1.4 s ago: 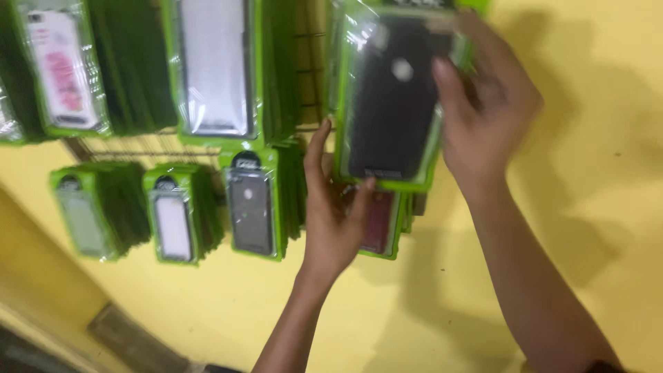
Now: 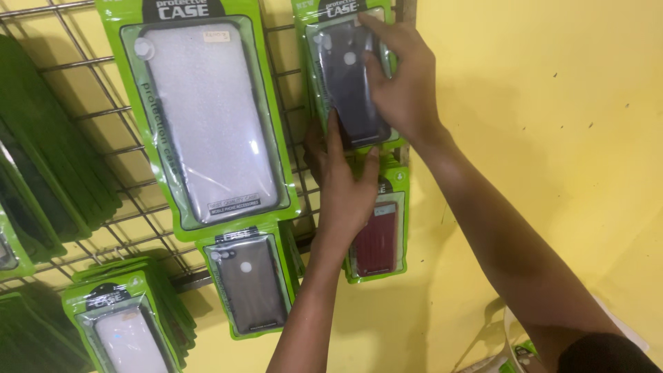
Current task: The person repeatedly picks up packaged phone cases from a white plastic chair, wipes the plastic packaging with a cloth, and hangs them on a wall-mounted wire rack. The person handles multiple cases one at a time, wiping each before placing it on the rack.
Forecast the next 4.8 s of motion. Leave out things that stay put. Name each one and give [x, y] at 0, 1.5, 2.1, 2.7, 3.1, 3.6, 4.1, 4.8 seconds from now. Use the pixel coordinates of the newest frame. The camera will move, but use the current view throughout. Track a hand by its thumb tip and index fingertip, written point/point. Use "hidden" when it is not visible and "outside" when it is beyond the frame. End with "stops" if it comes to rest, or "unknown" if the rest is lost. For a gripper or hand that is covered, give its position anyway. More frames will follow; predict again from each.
gray-brown wiping cloth: hidden [548, 352] [532, 349] [589, 341] outside outside outside outside
left hand: [373, 154]/[329, 111] outside outside outside outside outside outside/[628, 352] outside
right hand: [367, 59]/[363, 17] outside [545, 372]/[550, 353] [606, 354]/[585, 345] outside/[659, 359] outside outside outside

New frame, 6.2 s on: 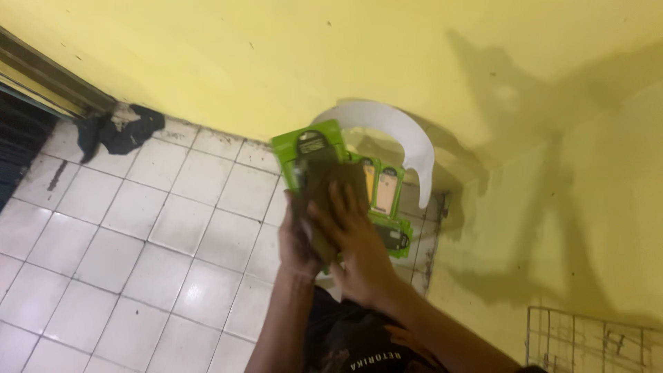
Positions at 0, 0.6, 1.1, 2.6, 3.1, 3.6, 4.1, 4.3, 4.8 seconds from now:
black phone case in green package: [321, 192] [328, 202] [331, 203] [201, 214] [87, 187] outside outside hidden outside
gray-brown wiping cloth: [331, 197] [385, 227] [335, 234] [375, 199] stops
left hand: [285, 193]/[314, 171] [306, 201]/[302, 187] [318, 198]/[324, 188] [182, 220]/[198, 205] [65, 212]/[49, 188] outside unknown
right hand: [322, 253]/[313, 203] [367, 223]/[367, 205] [347, 251]/[333, 215] [188, 237]/[203, 205] [106, 180]/[110, 176] outside unknown

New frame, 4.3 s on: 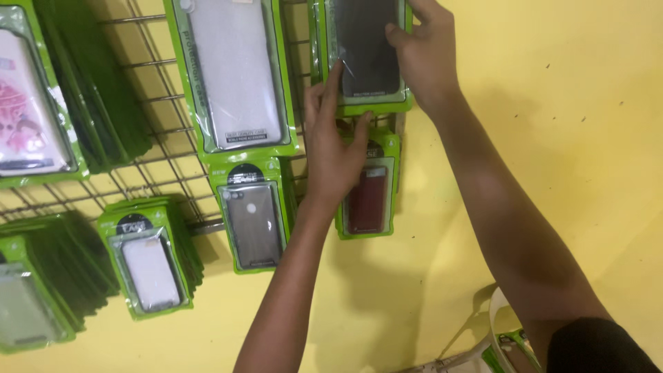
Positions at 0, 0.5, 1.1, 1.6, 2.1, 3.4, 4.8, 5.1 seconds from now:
black phone case in green package: [368, 41] [350, 50] hidden hidden hidden hidden hidden hidden
yellow phone case in green package: [509, 342] [509, 342] [509, 342] [509, 342] [509, 342] [500, 317] [589, 358] [589, 368]
gray-brown wiping cloth: [522, 363] [522, 363] [522, 363] [522, 363] [522, 363] [586, 356] outside outside
left hand: [363, 119]/[335, 61] [364, 120]/[332, 74] [381, 262]/[374, 227] outside/[475, 369] [526, 358]/[512, 341] [526, 323]/[495, 308] [618, 364]/[584, 353] outside/[595, 363]
right hand: [385, 31]/outside [365, 52]/[367, 1] [427, 190]/[422, 164] outside [593, 367]/[590, 361] [598, 350]/[594, 351] outside/[657, 353] outside

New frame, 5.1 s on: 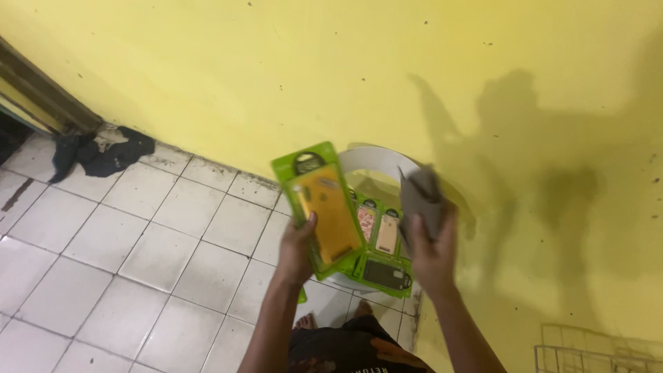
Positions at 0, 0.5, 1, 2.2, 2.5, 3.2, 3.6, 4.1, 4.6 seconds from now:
yellow phone case in green package: [322, 211] [300, 203] [348, 242] [309, 213] [305, 211] [339, 222] [343, 242] [300, 280] [206, 316]
gray-brown wiping cloth: [422, 205] [327, 249] [346, 186] [384, 199] [326, 208] [379, 233] [378, 229] [385, 238] [385, 238]
left hand: [313, 218]/[321, 206] [276, 206]/[306, 188] [329, 223]/[347, 207] [299, 213]/[298, 198] [288, 214]/[304, 200] [329, 214]/[331, 212] [341, 239]/[337, 236] [306, 280]/[290, 266] [171, 357]/[131, 338]
right hand: [415, 216]/[429, 192] [320, 276]/[316, 233] [340, 211]/[340, 176] [383, 215]/[383, 186] [307, 234]/[302, 204] [388, 223]/[387, 223] [385, 229]/[387, 217] [335, 265]/[328, 254] [210, 302]/[204, 299]

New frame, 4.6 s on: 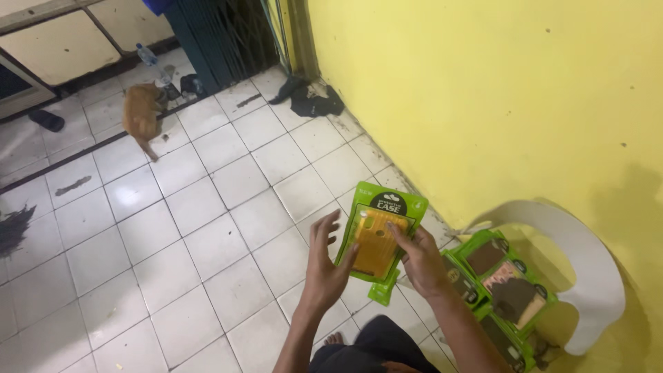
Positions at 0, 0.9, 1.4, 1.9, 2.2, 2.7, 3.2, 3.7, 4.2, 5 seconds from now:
yellow phone case in green package: [379, 236] [347, 74] outside outside outside outside hidden hidden hidden hidden
left hand: [357, 245]/[341, 211] [336, 56]/[338, 51] outside outside outside outside [436, 120]/[449, 119] [457, 233]/[467, 234] [486, 281]/[497, 267] [524, 296]/[521, 279]
right hand: [395, 227]/[385, 223] [361, 60]/[364, 60] outside outside outside outside [462, 193]/[474, 192] [490, 331]/[502, 332] [514, 351]/[523, 350] [535, 340]/[538, 340]

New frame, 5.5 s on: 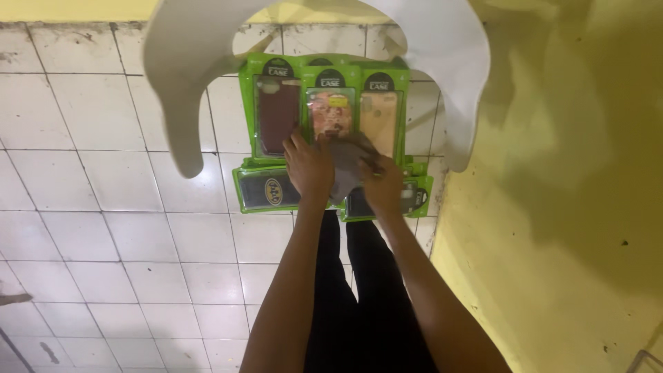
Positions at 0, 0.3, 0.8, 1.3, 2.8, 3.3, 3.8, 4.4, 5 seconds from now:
pink patterned phone case in green package: [329, 114] [332, 115] [327, 121] [349, 232] outside [141, 363] outside outside [157, 302]
gray-brown wiping cloth: [350, 163] [397, 213] [391, 232] [412, 300] outside outside outside outside outside
left hand: [324, 135]/[297, 128] [362, 138]/[311, 112] [341, 144]/[320, 123] [342, 333]/[323, 267] outside outside outside outside outside
right hand: [362, 164]/[374, 159] [429, 213]/[428, 205] [426, 236]/[420, 220] [478, 330]/[513, 289] unknown

